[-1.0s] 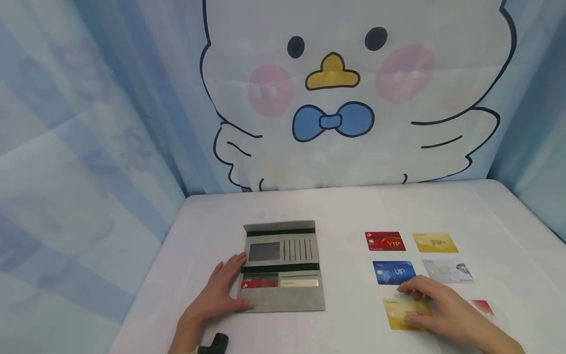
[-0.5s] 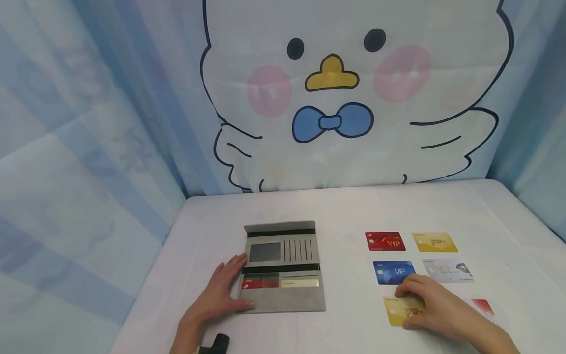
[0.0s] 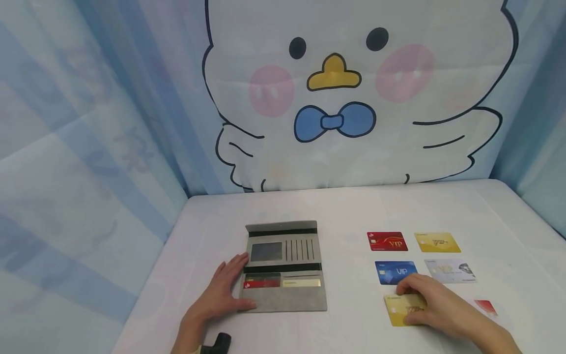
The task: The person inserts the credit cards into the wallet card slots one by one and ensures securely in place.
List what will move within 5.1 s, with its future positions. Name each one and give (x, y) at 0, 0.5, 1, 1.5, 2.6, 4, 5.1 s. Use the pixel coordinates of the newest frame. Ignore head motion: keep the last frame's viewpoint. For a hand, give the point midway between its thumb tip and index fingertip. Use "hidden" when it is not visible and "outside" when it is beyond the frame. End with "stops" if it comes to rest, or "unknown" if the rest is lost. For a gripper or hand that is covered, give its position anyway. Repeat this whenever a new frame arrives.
gold VIP card: (408, 310) (411, 309) (408, 304) (392, 285) (337, 259) (304, 264) (301, 268)
right hand: (397, 305) (395, 298) (393, 289) (378, 272) (331, 248) (298, 253) (295, 258)

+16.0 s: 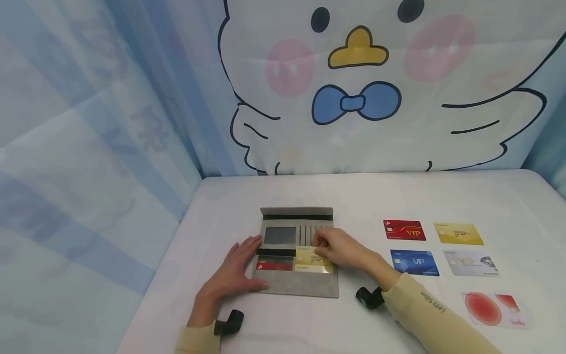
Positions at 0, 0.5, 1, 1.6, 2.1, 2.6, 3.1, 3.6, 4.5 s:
right hand: (316, 248) (316, 248) (316, 250) (317, 251) (316, 251) (316, 258) (315, 257) (316, 260) (310, 260)

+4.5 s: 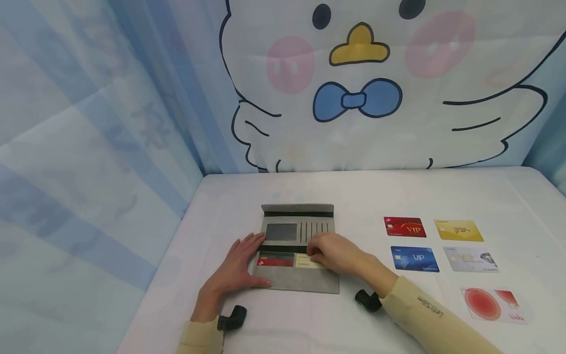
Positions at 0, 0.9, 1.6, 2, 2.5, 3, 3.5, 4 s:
right hand: (311, 257) (316, 258) (316, 259) (316, 252) (319, 247) (328, 245) (348, 243) (366, 246)

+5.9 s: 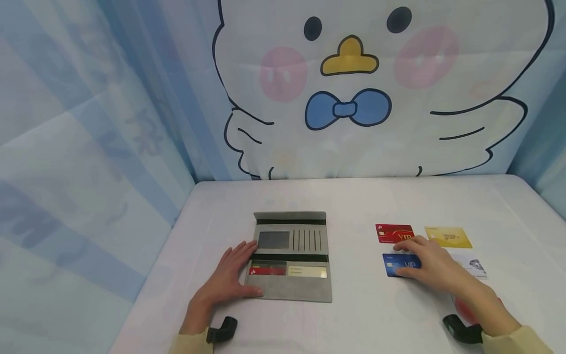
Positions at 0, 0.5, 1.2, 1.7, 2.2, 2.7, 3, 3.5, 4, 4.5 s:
blue VIP card: (407, 265) (407, 265) (406, 265) (406, 265) (406, 265) (408, 268) (406, 273) (399, 262) (381, 257) (357, 254)
right hand: (393, 260) (393, 262) (394, 262) (397, 265) (396, 263) (397, 260) (395, 259) (388, 248) (376, 247) (354, 244)

